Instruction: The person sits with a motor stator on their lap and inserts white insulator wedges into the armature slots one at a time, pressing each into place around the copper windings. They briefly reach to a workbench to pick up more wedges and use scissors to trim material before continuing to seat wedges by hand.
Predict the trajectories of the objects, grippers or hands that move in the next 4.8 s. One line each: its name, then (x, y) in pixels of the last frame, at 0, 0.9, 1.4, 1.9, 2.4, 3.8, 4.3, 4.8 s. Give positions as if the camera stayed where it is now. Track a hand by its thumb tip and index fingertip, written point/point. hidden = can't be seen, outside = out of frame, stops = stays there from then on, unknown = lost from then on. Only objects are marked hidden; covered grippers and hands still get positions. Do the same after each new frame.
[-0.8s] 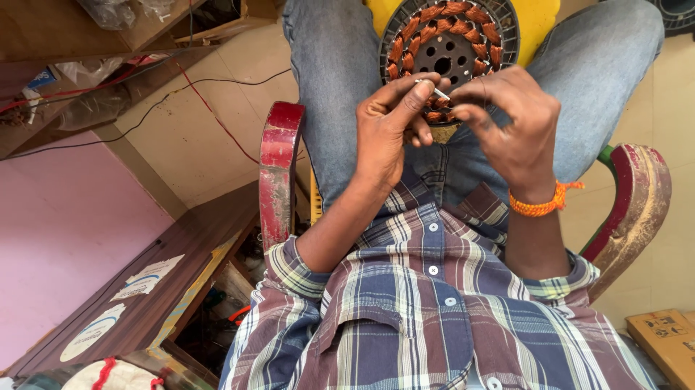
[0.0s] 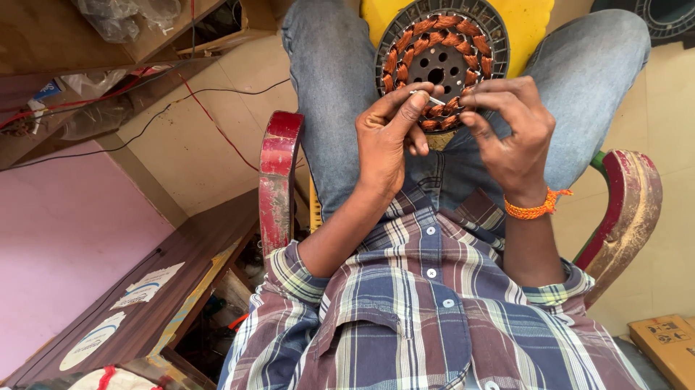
thin white insulator wedge: (431, 99) (454, 111) (457, 111) (458, 113) (450, 129) (486, 124) stops
left hand: (418, 97)/(428, 88) (444, 114)/(450, 99) (446, 114)/(450, 100) (451, 116)/(457, 101) (450, 116)/(457, 105) (491, 114)/(499, 101) stops
right hand: (454, 114)/(467, 104) (463, 112)/(471, 103) (457, 114)/(469, 105) (459, 119)/(469, 103) (461, 116)/(470, 107) (492, 91)/(502, 89) (480, 98)/(497, 93) (485, 102)/(500, 93)

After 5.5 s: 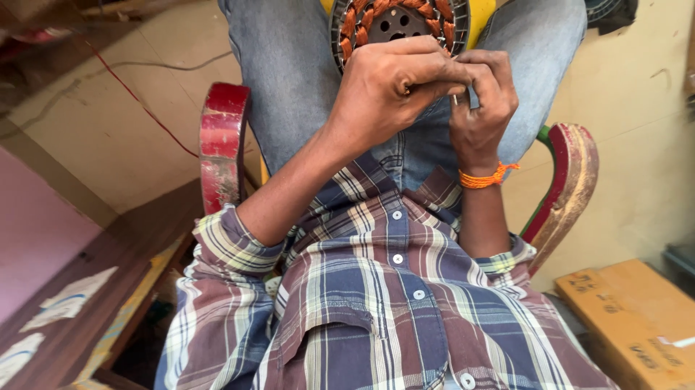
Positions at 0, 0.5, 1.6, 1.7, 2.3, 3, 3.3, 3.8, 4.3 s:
motor stator with copper windings: (397, 29) (413, 43) (348, 31) (352, 29) (395, 31) (379, 33) (379, 33) (403, 34) (403, 34)
thin white insulator wedge: (455, 99) (425, 131) (399, 163) (401, 162) (419, 152) (418, 151) (421, 146) (422, 149) (411, 149)
left hand: (457, 86)/(466, 69) (402, 116)/(408, 61) (343, 11)/outside (345, 7)/outside (390, 95)/(405, 73) (376, 92)/(388, 78) (373, 90)/(387, 80) (384, 147)/(392, 132) (407, 159)/(414, 143)
right hand: (448, 74)/(456, 68) (453, 139)/(431, 113) (407, 178)/(402, 156) (409, 177)/(403, 156) (426, 164)/(419, 149) (424, 167)/(419, 148) (426, 161)/(420, 144) (433, 157)/(426, 146) (429, 155)/(433, 118)

